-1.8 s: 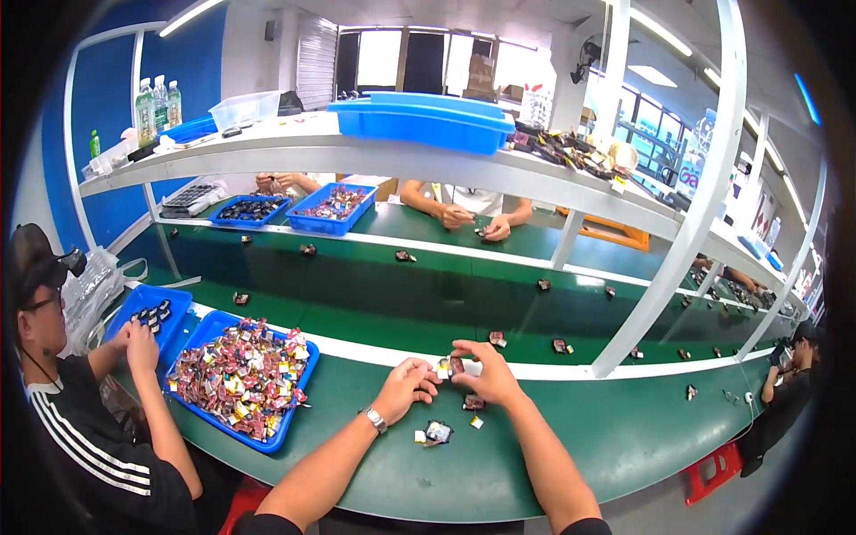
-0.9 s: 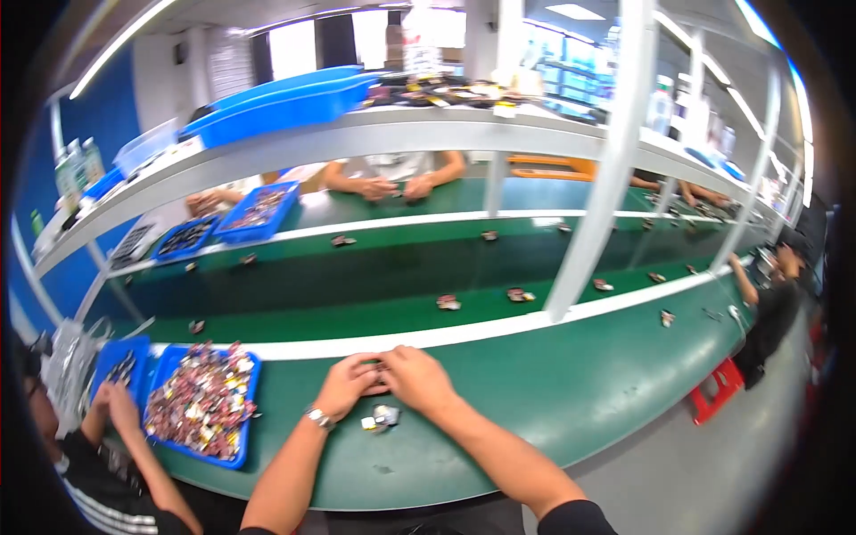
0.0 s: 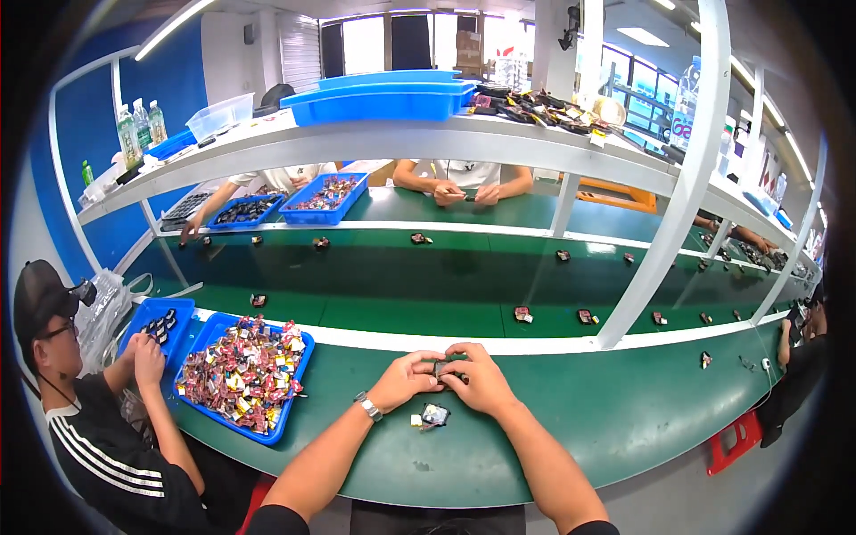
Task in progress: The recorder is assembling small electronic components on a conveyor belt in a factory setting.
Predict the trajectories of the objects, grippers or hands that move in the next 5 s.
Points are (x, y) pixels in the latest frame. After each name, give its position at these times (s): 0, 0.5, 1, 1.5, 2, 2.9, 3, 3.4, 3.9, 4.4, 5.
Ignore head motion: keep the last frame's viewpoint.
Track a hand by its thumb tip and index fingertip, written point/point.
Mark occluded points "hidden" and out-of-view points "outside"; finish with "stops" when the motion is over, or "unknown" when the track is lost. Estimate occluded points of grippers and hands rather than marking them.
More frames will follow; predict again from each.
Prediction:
small black module with red circuit board: (440, 370) (446, 372) (451, 372) (453, 371) (457, 365) (445, 365) (445, 365) (443, 367) (452, 357) (482, 303) (502, 312)
left hand: (434, 378)/(444, 358) (432, 375)/(441, 360) (429, 369)/(437, 359) (428, 370)/(436, 359) (427, 371)/(433, 359) (426, 366)/(435, 356) (426, 367)/(435, 356) (427, 367)/(435, 356) (423, 364)/(430, 353) (424, 357)/(429, 340) (429, 362)/(437, 355)
right hand: (446, 380)/(445, 374) (444, 383)/(441, 378) (439, 378)/(437, 371) (439, 377)/(435, 370) (437, 378)/(433, 368) (439, 375)/(436, 365) (440, 375)/(436, 365) (441, 373)/(437, 367) (436, 373)/(436, 359) (478, 312)/(486, 298) (468, 383)/(464, 362)

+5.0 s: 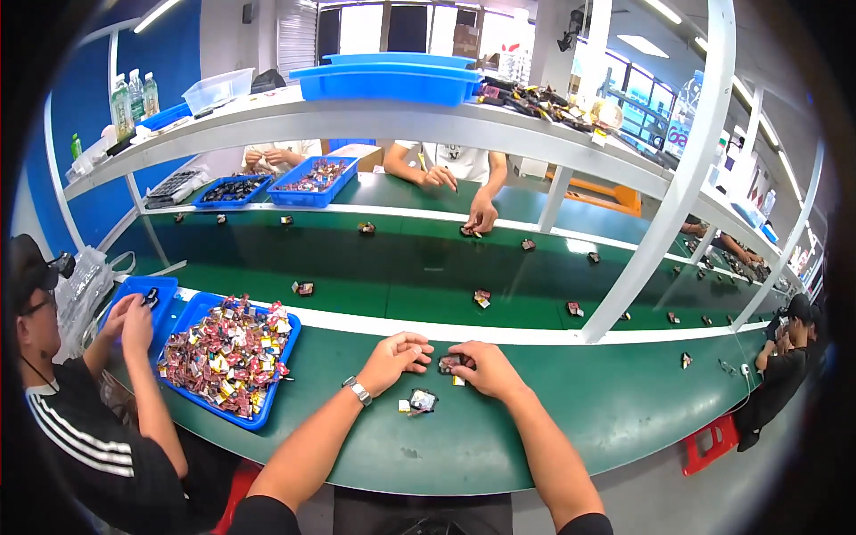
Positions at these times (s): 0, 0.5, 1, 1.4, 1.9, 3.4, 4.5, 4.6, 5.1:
small black module with red circuit board: (452, 364) (432, 371) (429, 364) (430, 360) (431, 365) (427, 356) stops
left hand: (417, 348)/(425, 341) (426, 363)/(433, 357) (421, 360)/(430, 347) (421, 361)/(430, 347) (420, 366)/(430, 352) (412, 355)/(421, 346) stops
right hand: (456, 371)/(452, 350) (441, 367)/(441, 351) (439, 370)/(435, 361) (433, 375)/(431, 367) (431, 374)/(429, 370) (424, 366)/(420, 357) (428, 360)/(428, 352) stops

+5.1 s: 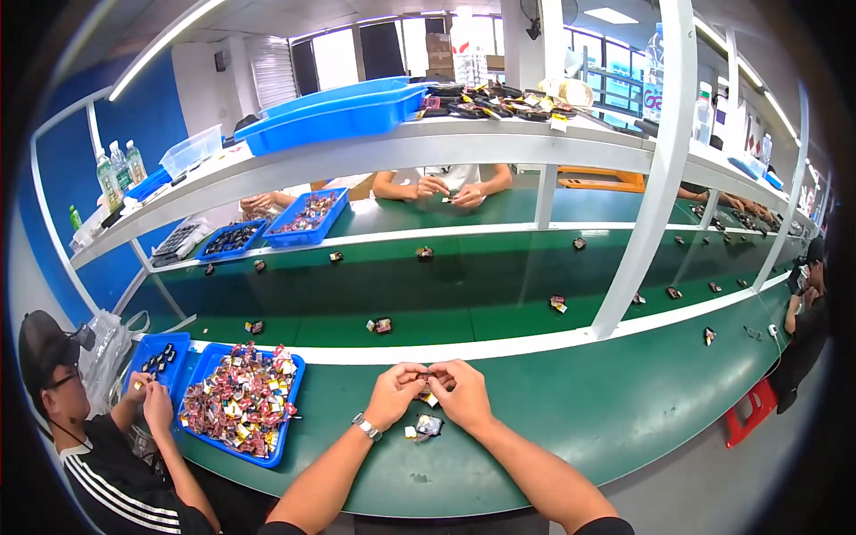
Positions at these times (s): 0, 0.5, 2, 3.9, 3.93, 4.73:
small black module with red circuit board: (428, 383) (475, 329) (554, 303) stops
small black module with red circuit board: (381, 325) (381, 325) (399, 381) (424, 373) stops
left hand: (422, 379)/(425, 372) (404, 370)/(406, 357) (417, 376)/(427, 373) (419, 380)/(425, 366) (419, 380)/(425, 367) (413, 378)/(418, 368)
right hand: (433, 378)/(433, 369) (484, 320)/(487, 317) (436, 387)/(425, 368) (430, 386)/(428, 382) (430, 386)/(428, 381) (423, 386)/(420, 379)

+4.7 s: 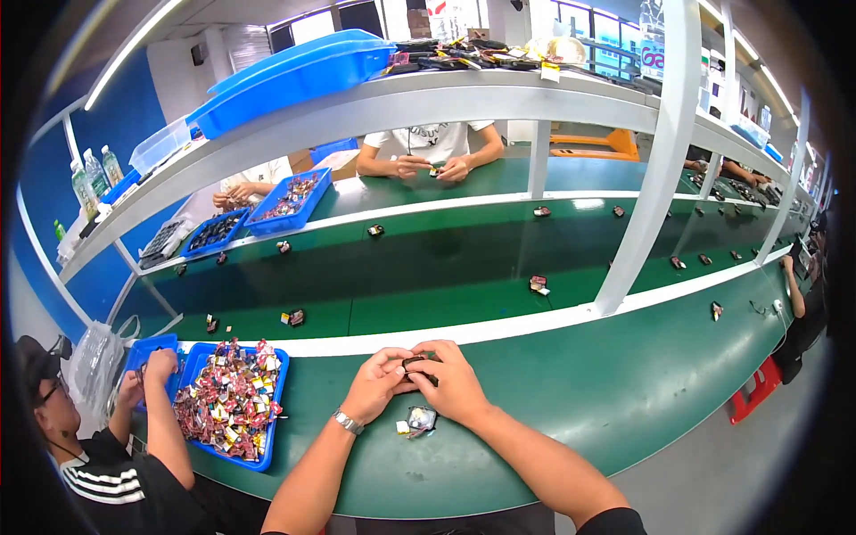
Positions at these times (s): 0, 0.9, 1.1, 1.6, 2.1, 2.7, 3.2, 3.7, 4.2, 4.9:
small black module with red circuit board: (415, 366) (415, 367) (414, 363) (417, 369) (414, 370) (409, 363) (470, 299) (494, 294) stops
small black module with silver battery: (421, 420) (421, 420) (421, 420) (421, 420) (421, 420) (421, 420) (421, 420) (419, 420) (422, 397) (423, 383)
left hand: (404, 368)/(410, 356) (404, 368)/(410, 356) (404, 367)/(408, 354) (406, 366)/(413, 353) (408, 366)/(415, 354) (406, 363)/(407, 353) (403, 356)/(405, 362) (405, 366)/(383, 381) (426, 380)/(431, 371) (421, 378)/(430, 364)
right hand: (415, 376)/(412, 368) (418, 378)/(412, 367) (415, 377)/(410, 366) (422, 369)/(418, 362) (418, 368)/(416, 361) (413, 374)/(414, 362) (460, 312)/(466, 296) (434, 411)/(438, 400) (433, 381)/(431, 375) (438, 387)/(433, 378)

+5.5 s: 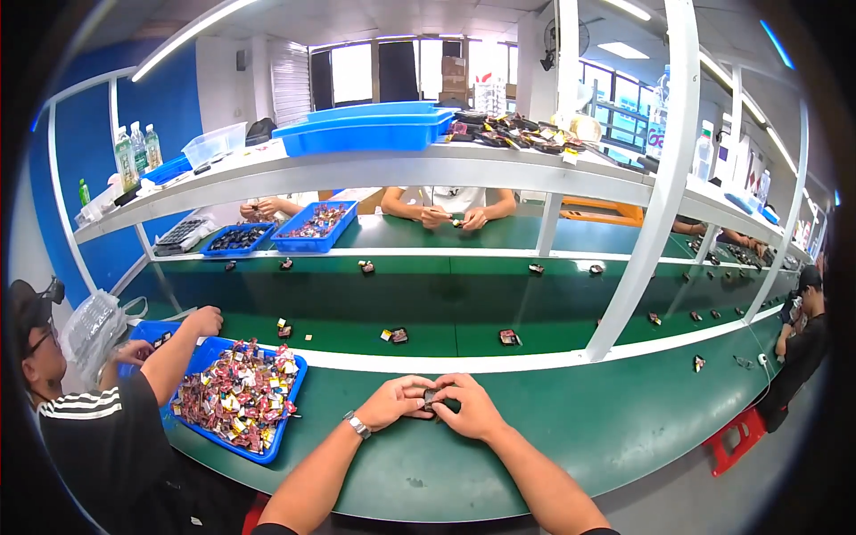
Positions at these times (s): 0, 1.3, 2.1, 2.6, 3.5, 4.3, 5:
right hand: (437, 407)/(436, 400) (430, 403)/(427, 395) (432, 402)/(427, 393) (429, 403)/(424, 392) (433, 395)/(432, 387) (432, 394)/(433, 388) (437, 379)/(436, 372)

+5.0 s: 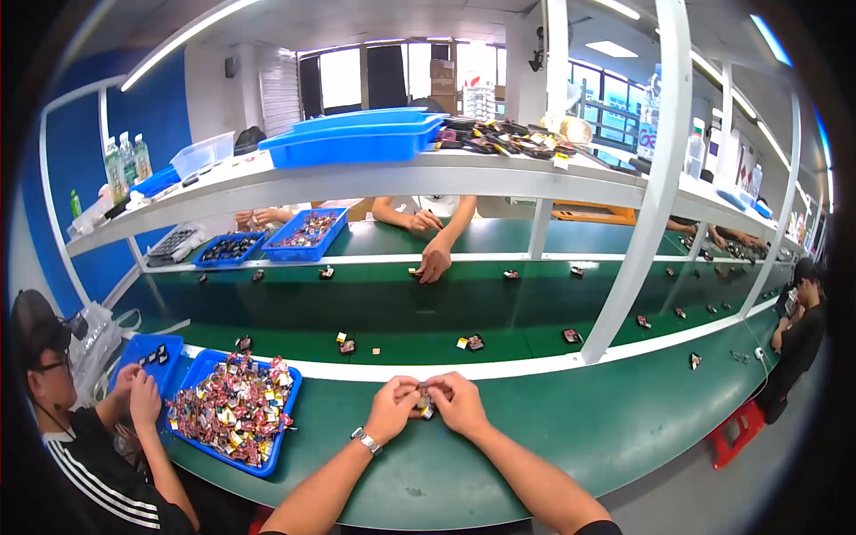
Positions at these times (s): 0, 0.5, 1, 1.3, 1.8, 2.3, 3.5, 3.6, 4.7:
small black module with silver battery: (424, 399) (473, 344) (480, 350) (430, 401) (425, 402) (424, 402) (419, 400) stops
right hand: (433, 388)/(432, 381) (470, 340)/(478, 328) (476, 358)/(487, 345) (443, 410)/(437, 383) (438, 410)/(424, 394) (429, 408)/(428, 402) (422, 406)/(422, 400) (422, 406)/(421, 400) (420, 403)/(415, 395)

